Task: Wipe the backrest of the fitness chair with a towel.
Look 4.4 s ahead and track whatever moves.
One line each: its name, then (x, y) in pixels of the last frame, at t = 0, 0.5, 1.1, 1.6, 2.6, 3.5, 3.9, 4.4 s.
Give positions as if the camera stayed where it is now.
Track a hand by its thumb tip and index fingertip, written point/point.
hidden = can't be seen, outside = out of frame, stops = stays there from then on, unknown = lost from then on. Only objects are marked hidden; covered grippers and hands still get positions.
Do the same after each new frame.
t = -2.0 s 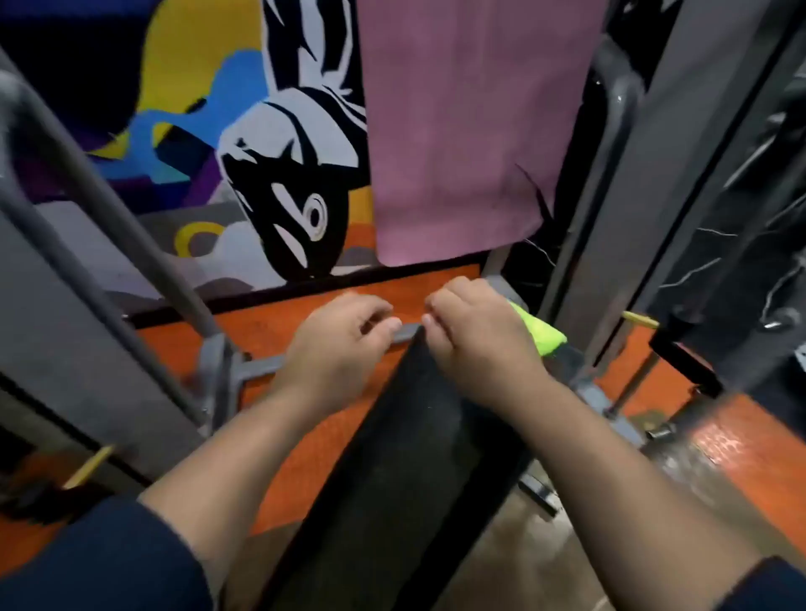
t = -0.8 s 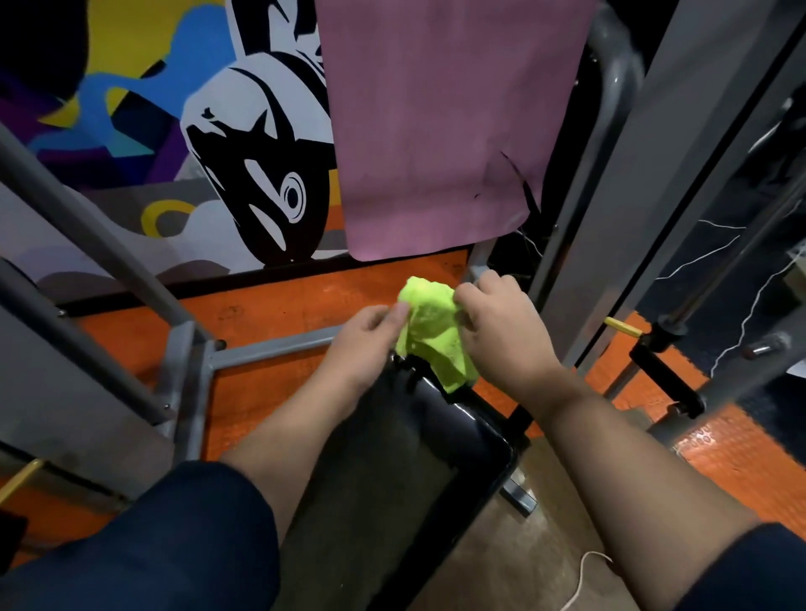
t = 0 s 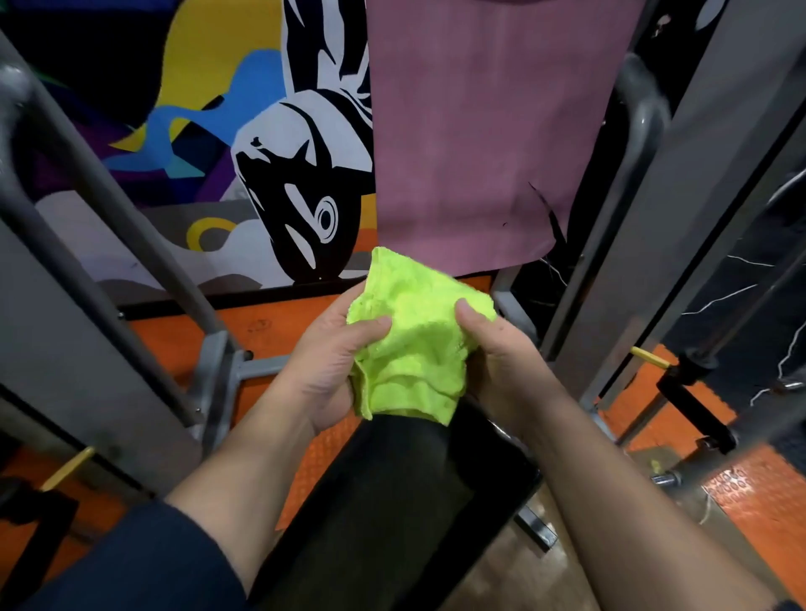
neon yellow-green towel: (413, 335) (404, 395) (464, 463) (471, 479) (499, 465) (485, 439) (462, 428) (454, 414)
left hand: (399, 323)/(394, 282) (369, 348)/(372, 341) (457, 460)/(448, 457) (394, 447)/(409, 422) (402, 472)/(412, 429) (399, 469)/(408, 431) stops
right hand: (453, 304)/(428, 303) (467, 386)/(448, 378) (469, 455)/(497, 447) (466, 503)/(454, 442) (479, 510)/(474, 453) (464, 472)/(471, 439) (447, 459)/(445, 430) (443, 451)/(441, 419)

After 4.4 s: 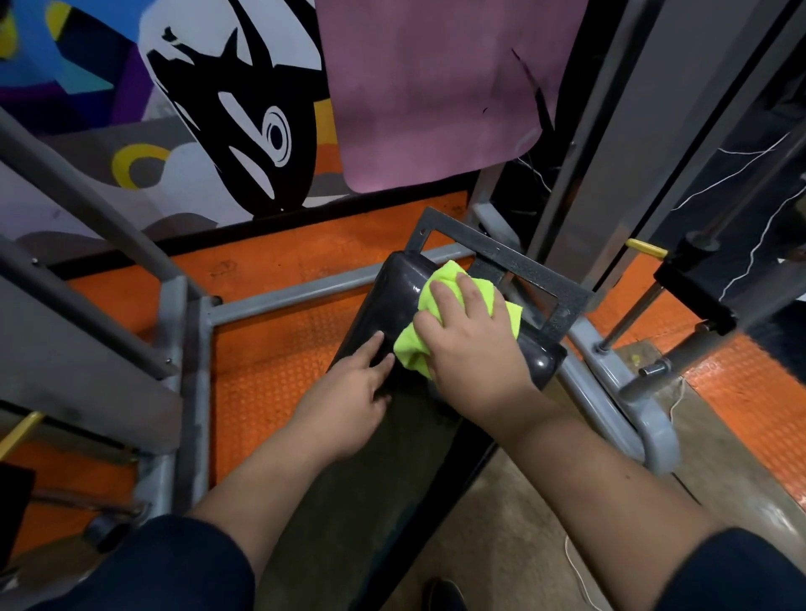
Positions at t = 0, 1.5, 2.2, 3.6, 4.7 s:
neon yellow-green towel: (453, 317) (403, 289) (383, 308) (373, 319) (375, 338)
left hand: (387, 391)/(395, 345) (367, 385)/(374, 340) (373, 400)/(383, 365) (361, 412)/(368, 379) (362, 414)/(364, 380)
right hand: (442, 362)/(436, 327) (396, 320)/(381, 291) (365, 332)/(358, 298) (349, 353)/(345, 310) (357, 362)/(349, 331)

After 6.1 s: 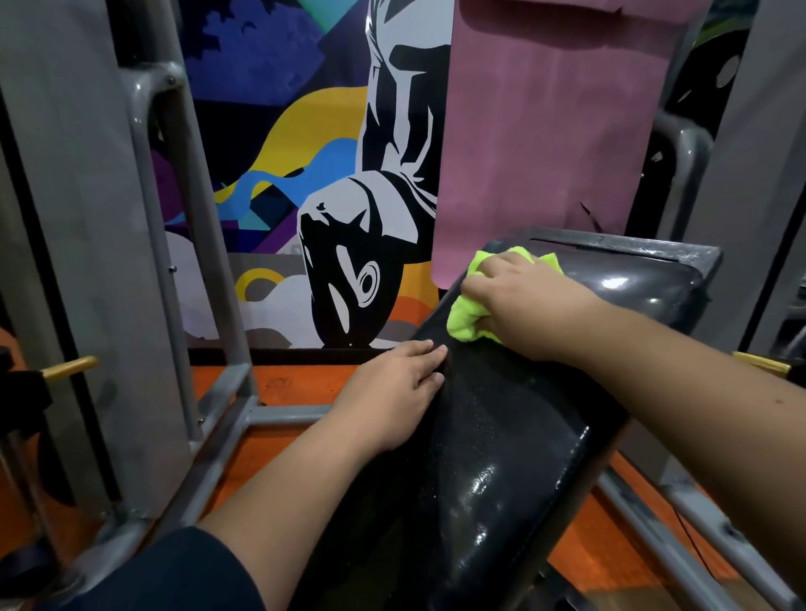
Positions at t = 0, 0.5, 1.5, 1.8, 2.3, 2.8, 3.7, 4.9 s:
neon yellow-green towel: (495, 294) (506, 297) (524, 317) (523, 325) (537, 331) (565, 342) (573, 347) (565, 383)
left hand: (440, 368)/(448, 337) (439, 367)/(447, 337) (441, 369)/(449, 338) (438, 369)/(446, 337) (438, 374)/(444, 341) (440, 376)/(446, 341) (429, 389)/(434, 346) (380, 456)/(402, 410)
right hand: (478, 315)/(469, 295) (487, 318)/(477, 299) (498, 345)/(499, 315) (502, 366)/(502, 336) (515, 373)/(515, 340) (538, 381)/(535, 349) (552, 396)/(544, 361) (543, 434)/(534, 398)

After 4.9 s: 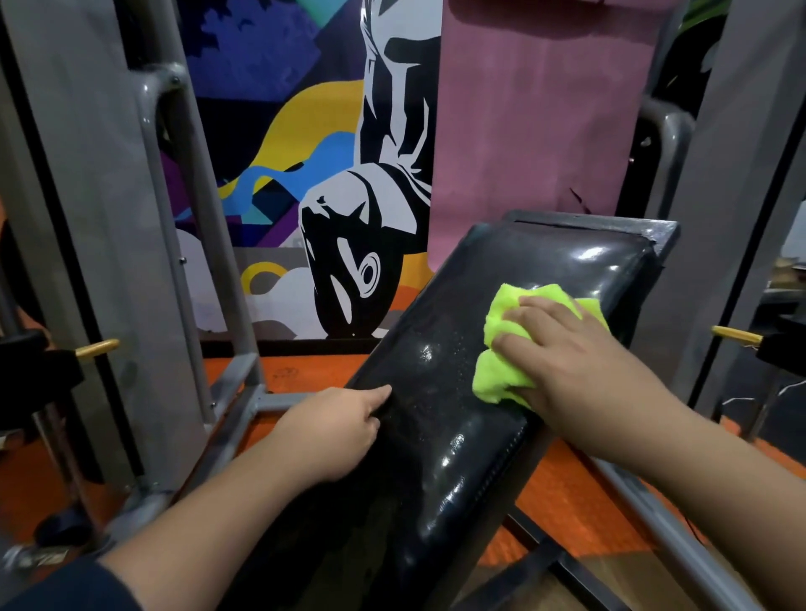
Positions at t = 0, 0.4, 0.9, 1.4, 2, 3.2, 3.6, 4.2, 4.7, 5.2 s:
neon yellow-green towel: (533, 340) (542, 341) (519, 352) (495, 339) (476, 342) (447, 332) (439, 322) (419, 334) (418, 322) (417, 317)
left hand: (376, 409)/(395, 372) (361, 421)/(401, 378) (358, 421)/(398, 381) (359, 421)/(397, 377) (358, 421)/(397, 377) (377, 421)/(395, 381) stops
right hand: (515, 385)/(506, 354) (522, 384)/(514, 347) (505, 394)/(495, 360) (487, 377)/(473, 351) (467, 376)/(455, 352) (432, 353)/(420, 333) (428, 347)/(409, 325) (412, 353)/(394, 334) (409, 342)/(390, 323) (405, 336)/(388, 314)

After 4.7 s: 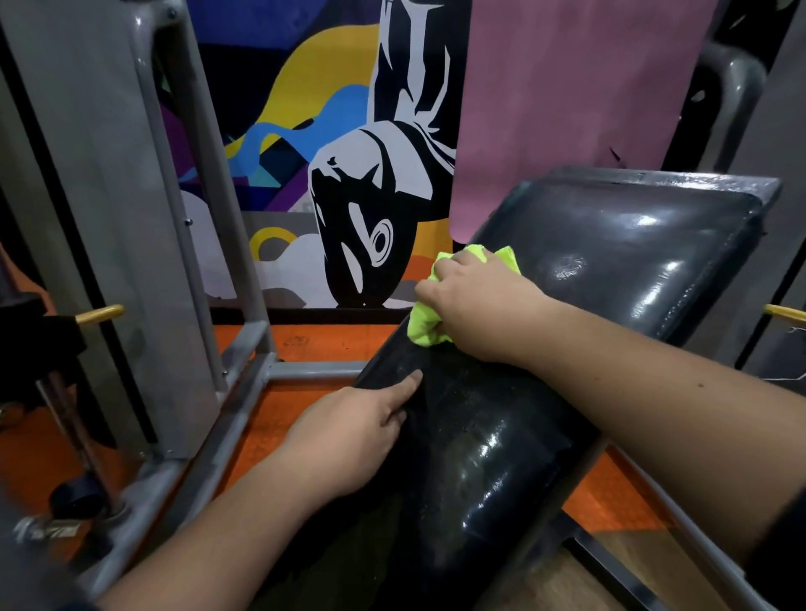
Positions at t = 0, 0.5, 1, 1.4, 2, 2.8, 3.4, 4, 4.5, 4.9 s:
neon yellow-green towel: (456, 294) (454, 287) (444, 295) (435, 285) (428, 292) (400, 317) (396, 332) (411, 337) (420, 356) (424, 348)
left hand: (403, 403)/(427, 357) (403, 404)/(428, 356) (399, 409)/(426, 360) (397, 406)/(421, 356) (363, 422)/(382, 382) (357, 426)/(377, 381) (363, 431)/(382, 383) stops
right hand: (446, 316)/(423, 294) (441, 309)/(421, 283) (433, 317)/(417, 292) (422, 307)/(410, 284) (417, 309)/(404, 287) (388, 336)/(375, 314) (388, 348)/(366, 319) (399, 361)/(379, 332) (403, 383)/(385, 351) (413, 381)/(382, 347)

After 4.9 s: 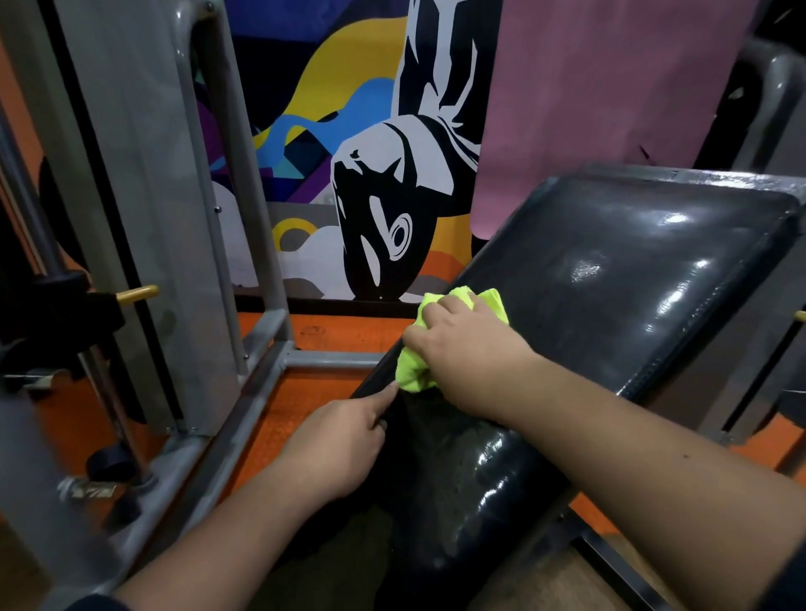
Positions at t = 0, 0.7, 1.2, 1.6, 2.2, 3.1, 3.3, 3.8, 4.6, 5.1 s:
neon yellow-green towel: (445, 336) (459, 371) (467, 385) (479, 378) (488, 392) (514, 438) (524, 432) (533, 479) (492, 470) (463, 459)
left hand: (383, 412)/(404, 368) (378, 411)/(402, 369) (376, 410)/(400, 368) (379, 412)/(400, 368) (376, 412)/(401, 370) (384, 426)/(392, 382) (381, 449)/(391, 405) (377, 471)/(388, 431) (372, 484)/(387, 436) (371, 486)/(385, 436)
right hand: (433, 367)/(405, 334) (443, 398)/(422, 370) (465, 431)/(441, 402) (479, 427)/(450, 400) (490, 456)/(453, 417) (509, 490)/(480, 455) (519, 492)/(488, 450) (520, 523)/(491, 491) (487, 523)/(460, 486) (465, 521)/(431, 478)

